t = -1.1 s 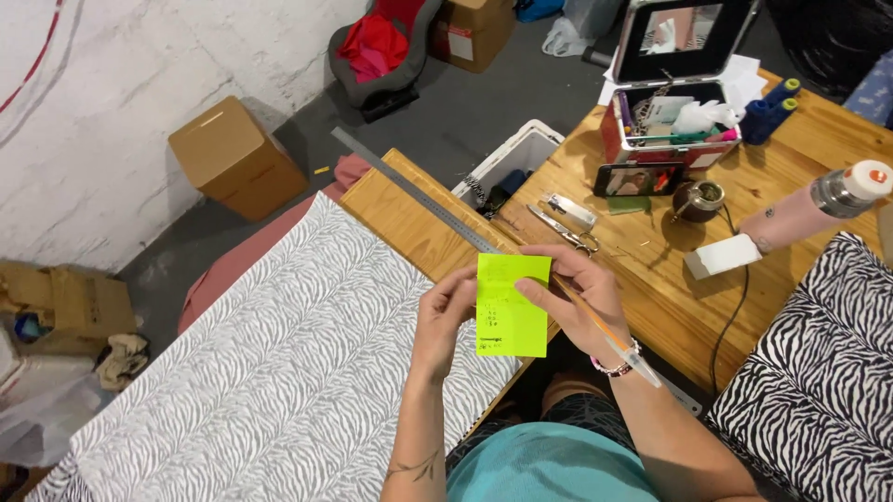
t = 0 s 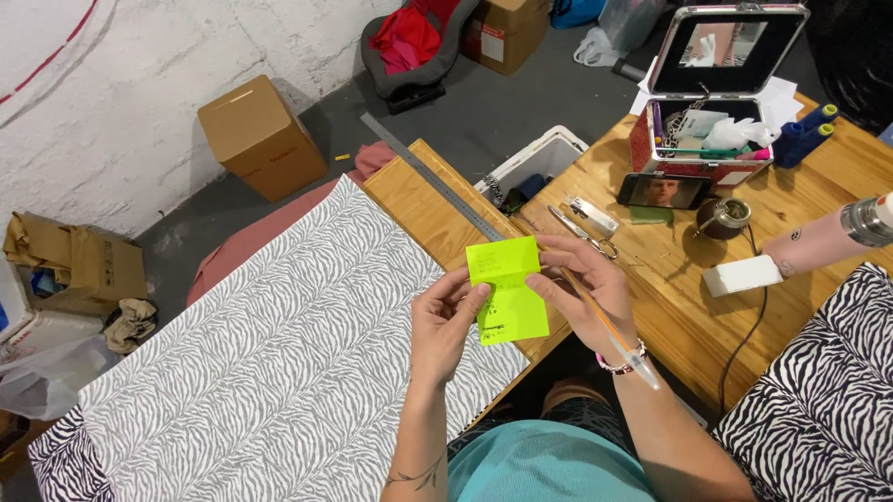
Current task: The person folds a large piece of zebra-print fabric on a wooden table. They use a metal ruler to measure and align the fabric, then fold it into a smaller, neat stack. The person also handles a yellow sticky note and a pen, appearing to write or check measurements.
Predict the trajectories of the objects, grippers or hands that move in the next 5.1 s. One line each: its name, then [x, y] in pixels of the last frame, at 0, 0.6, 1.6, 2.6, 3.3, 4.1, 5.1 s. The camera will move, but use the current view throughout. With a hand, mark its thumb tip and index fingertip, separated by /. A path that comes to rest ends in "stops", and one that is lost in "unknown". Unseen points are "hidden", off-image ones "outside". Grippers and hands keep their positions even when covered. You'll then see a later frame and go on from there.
large yellow sticky note with writing: [508, 290] [510, 295] [506, 286] [503, 289] [510, 289] [646, 313] [883, 279]
orange pen with clear cap: [607, 325] [605, 326] [609, 341] [606, 343] [609, 350] [707, 343] outside
left hand: [487, 287]/[485, 264] [486, 288]/[489, 271] [492, 319]/[476, 255] [488, 325]/[474, 257] [494, 325]/[484, 255] [625, 325]/[635, 282] [728, 321]/[732, 307]
right hand: [526, 281]/[535, 237] [526, 283]/[538, 235] [546, 275]/[531, 263] [540, 276]/[528, 263] [541, 288]/[539, 275] [685, 307]/[698, 288] outside

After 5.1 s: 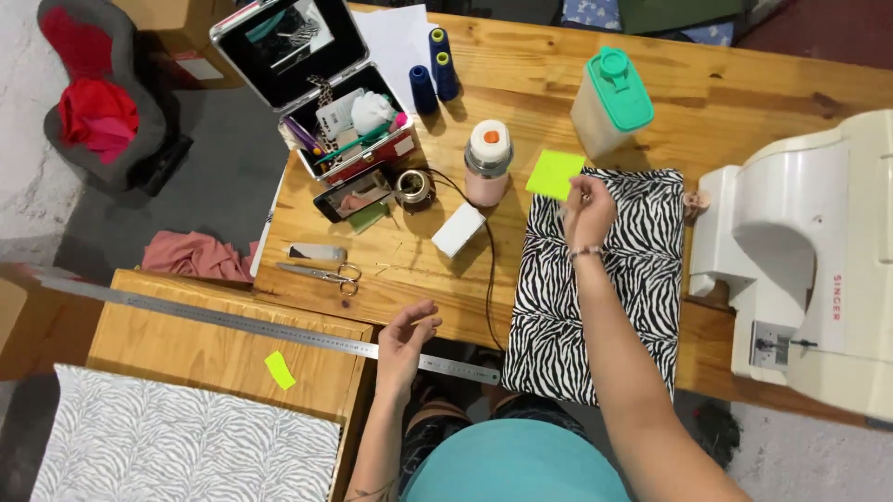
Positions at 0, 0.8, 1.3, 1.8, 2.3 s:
large yellow sticky note with writing: [554, 174] [506, 125] stops
orange pen with clear cap: [580, 209] [578, 239] [519, 285] [406, 327] [314, 393]
small yellow sticky note strip: [280, 370] [280, 370] [280, 370] [280, 370] [246, 370]
left hand: [430, 321]/[432, 301] [400, 344]/[401, 328] [342, 381]/[341, 368] [316, 380]/[289, 371] [267, 388]/[250, 376]
right hand: [572, 186]/[573, 182] [581, 202]/[562, 200] [493, 247]/[481, 254] [368, 317]/[369, 322] [281, 389]/[279, 382]

